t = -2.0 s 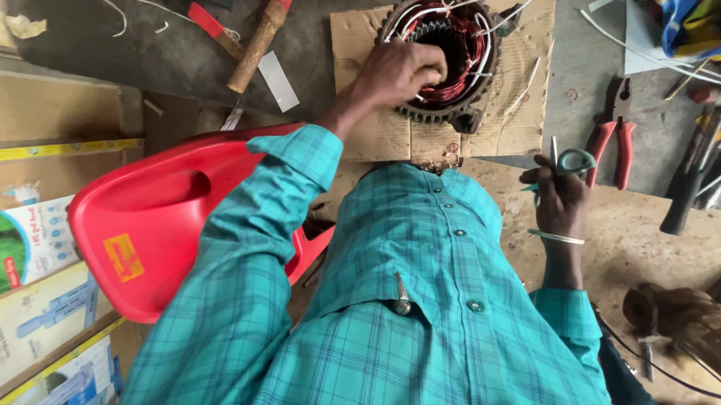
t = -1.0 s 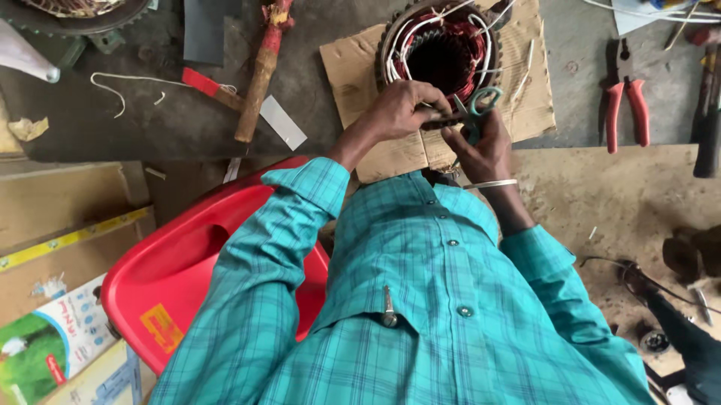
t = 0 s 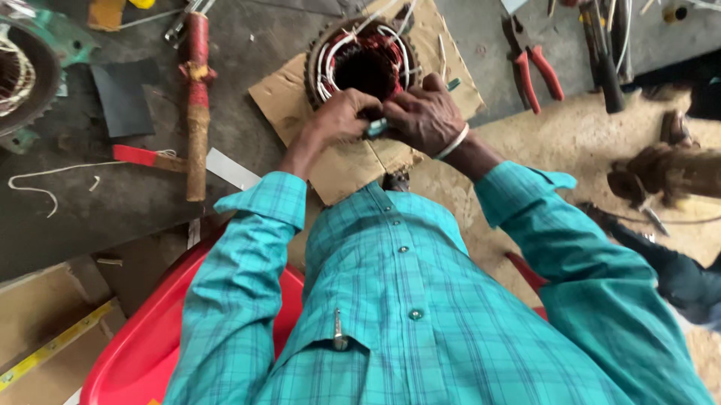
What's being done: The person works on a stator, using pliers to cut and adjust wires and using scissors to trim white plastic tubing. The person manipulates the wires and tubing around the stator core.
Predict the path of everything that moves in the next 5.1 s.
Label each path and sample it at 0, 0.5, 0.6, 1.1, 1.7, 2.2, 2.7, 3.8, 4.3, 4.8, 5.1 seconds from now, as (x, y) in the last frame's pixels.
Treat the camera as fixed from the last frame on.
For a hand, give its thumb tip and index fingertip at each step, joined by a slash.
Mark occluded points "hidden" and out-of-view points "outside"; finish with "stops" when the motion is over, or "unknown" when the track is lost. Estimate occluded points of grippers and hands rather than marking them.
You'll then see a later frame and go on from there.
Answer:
teal-handled scissors: (383, 126) (390, 134) (404, 114) (395, 130) (407, 108) (409, 120) (388, 122) (517, 131) (517, 132) (439, 123) (404, 118)
left hand: (375, 128)/(386, 116) (376, 127)/(384, 118) (376, 125)/(383, 118) (377, 118)/(381, 110) (377, 122)/(382, 114) (379, 119)/(387, 115) (381, 122)/(390, 116) (378, 117)/(382, 115) (377, 116)/(380, 114) (386, 115)/(390, 113) (387, 117)/(391, 109)
right hand: (385, 142)/(395, 117) (387, 142)/(396, 120) (391, 140)/(400, 117) (383, 119)/(379, 133) (387, 125)/(397, 116) (394, 136)/(406, 113) (396, 134)/(403, 109) (525, 116)/(518, 115) (526, 118)/(517, 117) (424, 129)/(432, 121) (390, 115)/(398, 120)

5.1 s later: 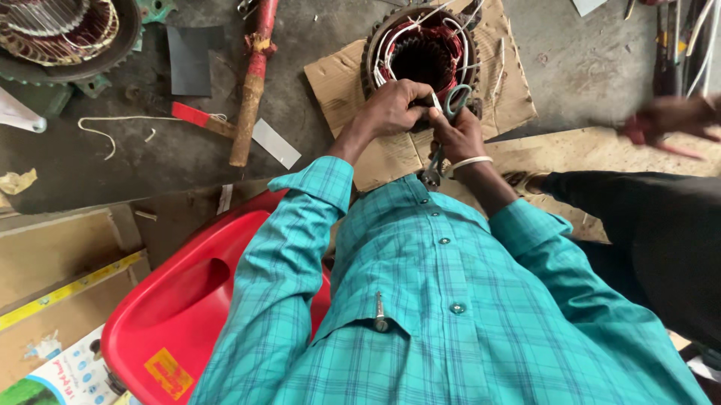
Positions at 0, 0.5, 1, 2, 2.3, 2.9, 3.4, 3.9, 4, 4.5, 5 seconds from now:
teal-handled scissors: (447, 115) (474, 106) (482, 108) (473, 111) (507, 100) (463, 93) (482, 112) (488, 111) (457, 105) (456, 107) (468, 118)
right hand: (434, 110)/(441, 116) (449, 119)/(462, 113) (454, 127)/(477, 106) (453, 116)/(469, 114) (474, 116)/(492, 108) (449, 109)/(466, 97) (460, 116)/(477, 103) (460, 110)/(470, 107) (444, 118)/(463, 109) (450, 126)/(467, 101) (453, 134)/(469, 105)

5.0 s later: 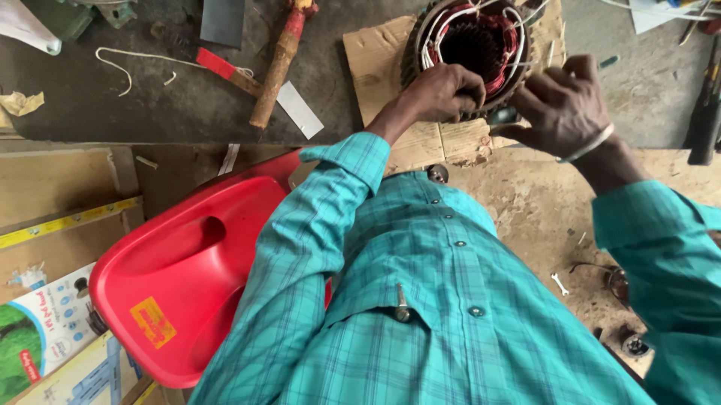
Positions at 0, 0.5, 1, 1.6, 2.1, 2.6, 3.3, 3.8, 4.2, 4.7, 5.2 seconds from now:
teal-handled scissors: (507, 117) (503, 126) (495, 110) (500, 121) (515, 119) (528, 99) (501, 100) (501, 129) (506, 125) (519, 101) (478, 111)
right hand: (488, 132)/(511, 104) (497, 113)/(498, 121) (485, 116)/(493, 124) (481, 132)/(509, 112) (491, 116)/(509, 105) (497, 110)/(522, 83) (491, 106)/(513, 84) (494, 129)/(497, 125) (504, 105)/(508, 111) (485, 133)/(517, 103) (483, 121)/(507, 102)

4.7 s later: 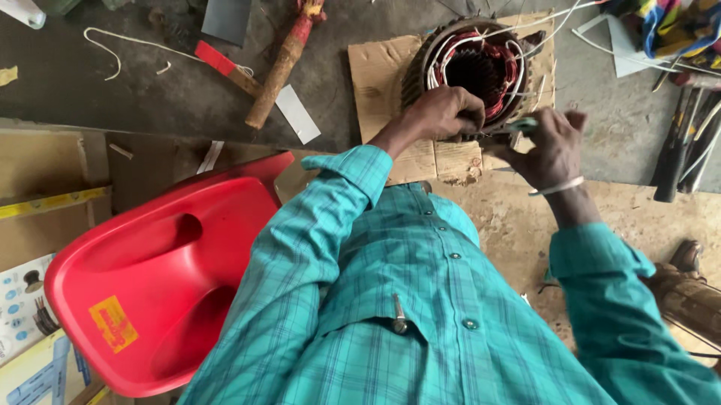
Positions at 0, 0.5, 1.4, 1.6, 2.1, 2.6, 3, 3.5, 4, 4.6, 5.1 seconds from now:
teal-handled scissors: (522, 126) (483, 130) (501, 133) (517, 133) (518, 136) (517, 122) (524, 138) (535, 142) (497, 125) (510, 139) (511, 144)
right hand: (486, 153)/(520, 128) (487, 141)/(512, 125) (487, 138)/(496, 146) (484, 152)/(512, 137) (496, 143)/(512, 134) (494, 126)/(503, 123) (505, 131)/(517, 128) (506, 128)/(517, 131) (481, 144)/(512, 127) (498, 148)/(525, 139) (504, 131)/(501, 143)

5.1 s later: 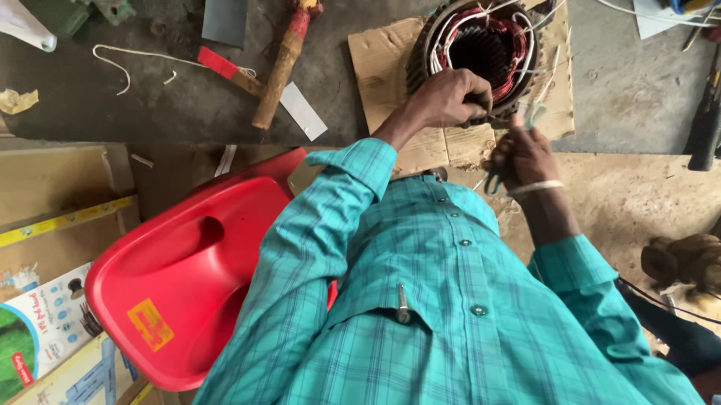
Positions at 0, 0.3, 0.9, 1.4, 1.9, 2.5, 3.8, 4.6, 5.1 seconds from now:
teal-handled scissors: (524, 126) (513, 110) (504, 109) (509, 119) (536, 106) (519, 101) (498, 118) (536, 104) (511, 161)
right hand: (516, 112)/(514, 125) (496, 114)/(506, 116) (492, 130)/(520, 107) (496, 107)/(496, 116) (508, 117)/(528, 102) (501, 111)/(536, 88) (501, 123)/(516, 108) (514, 112)/(528, 114) (541, 117)/(529, 134)

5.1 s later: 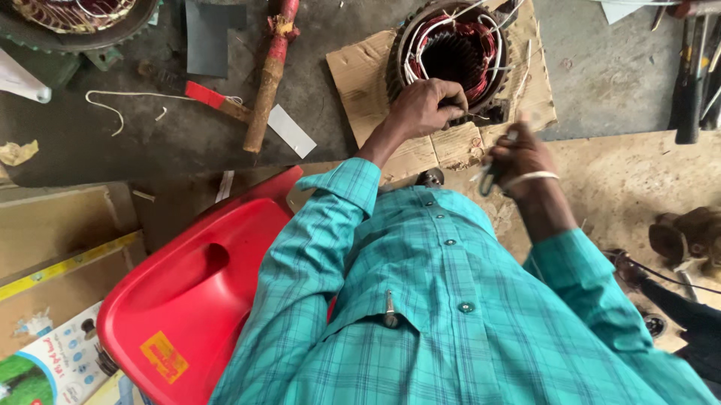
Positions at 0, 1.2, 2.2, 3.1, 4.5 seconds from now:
teal-handled scissors: (500, 155) (553, 80) (541, 79) (560, 79) (549, 75)
left hand: (463, 111)/(465, 107) (524, 94)/(528, 85) (523, 90)/(522, 81) (511, 87)/(513, 80) (515, 80)/(516, 63)
right hand: (523, 109)/(514, 128) (522, 106)/(551, 70) (521, 103)/(547, 80) (536, 114)/(554, 69) (539, 82)/(540, 84)

